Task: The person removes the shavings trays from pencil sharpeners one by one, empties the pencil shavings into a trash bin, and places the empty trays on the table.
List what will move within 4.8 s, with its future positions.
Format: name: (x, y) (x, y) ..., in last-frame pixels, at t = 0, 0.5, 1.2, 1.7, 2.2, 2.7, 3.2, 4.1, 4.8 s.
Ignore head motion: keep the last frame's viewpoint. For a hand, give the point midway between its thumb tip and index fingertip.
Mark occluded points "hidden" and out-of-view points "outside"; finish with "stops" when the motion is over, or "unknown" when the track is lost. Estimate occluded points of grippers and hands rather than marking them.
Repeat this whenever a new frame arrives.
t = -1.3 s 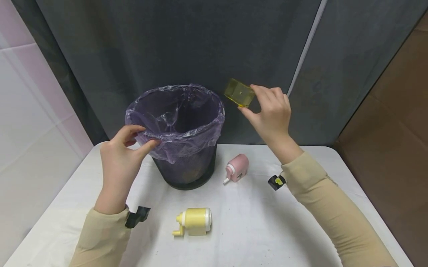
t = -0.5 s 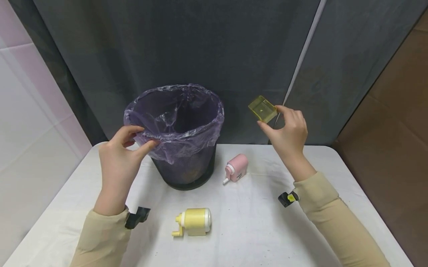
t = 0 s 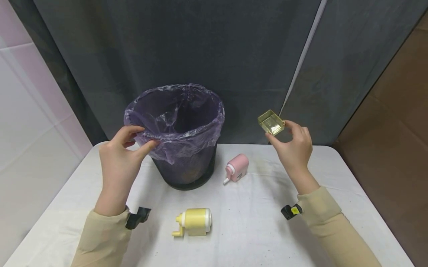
translucent yellow shavings tray: (271, 122) (275, 135) (278, 151) (278, 159) (278, 164) (279, 166) stops
right hand: (265, 128) (269, 141) (272, 156) (273, 164) (274, 168) (274, 170) (274, 172) (274, 172) (275, 165)

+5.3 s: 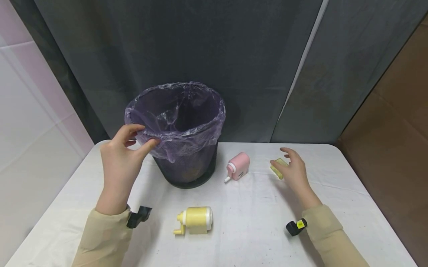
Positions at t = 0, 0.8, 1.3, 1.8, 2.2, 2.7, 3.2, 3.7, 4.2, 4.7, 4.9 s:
pink crank pencil sharpener: (238, 165) (238, 165) (238, 165) (238, 165) (239, 166) (239, 167) (241, 167) (243, 168) (247, 169) (252, 169) (253, 169)
right hand: (267, 154) (246, 152) (237, 156) (234, 159) (233, 160) (234, 159) (236, 163) (238, 164) (243, 165) (248, 165) (249, 166)

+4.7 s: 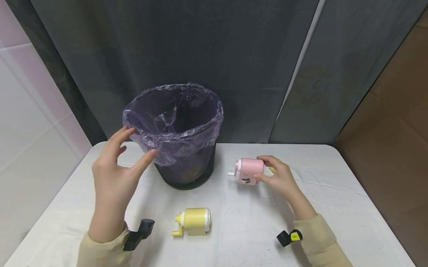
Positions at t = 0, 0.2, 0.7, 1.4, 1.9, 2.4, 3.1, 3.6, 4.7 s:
pink crank pencil sharpener: (250, 170) (251, 170) (252, 171) (255, 175) (252, 180) (248, 186) (244, 189) (241, 189) (239, 189)
left hand: (137, 141) (138, 143) (173, 164) (207, 174) (219, 179) (229, 185) (229, 189) (227, 188) (224, 190)
right hand: (246, 166) (247, 167) (249, 168) (252, 173) (250, 179) (246, 185) (241, 188) (241, 188) (237, 194)

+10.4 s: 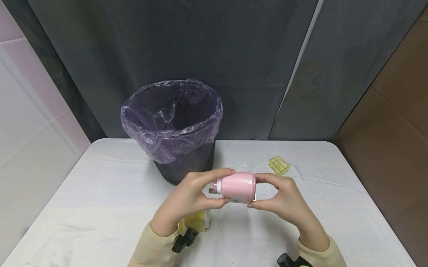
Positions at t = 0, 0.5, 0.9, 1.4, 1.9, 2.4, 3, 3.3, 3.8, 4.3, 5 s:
pink crank pencil sharpener: (236, 187) (235, 187) (235, 188) (233, 188) (231, 188) (217, 179) (208, 176) (201, 175) (187, 179) (171, 183) (163, 191)
translucent pink shavings tray: hidden (254, 193) (254, 193) (253, 192) (252, 192) (249, 188) (251, 186) (250, 186) (252, 186) (254, 184) (255, 183)
left hand: (220, 187) (220, 188) (220, 188) (218, 189) (215, 188) (203, 179) (194, 177) (187, 177) (175, 180) (160, 185) (151, 195)
right hand: (239, 191) (239, 192) (240, 193) (240, 194) (240, 193) (247, 190) (248, 188) (248, 188) (249, 188) (251, 186) (252, 186)

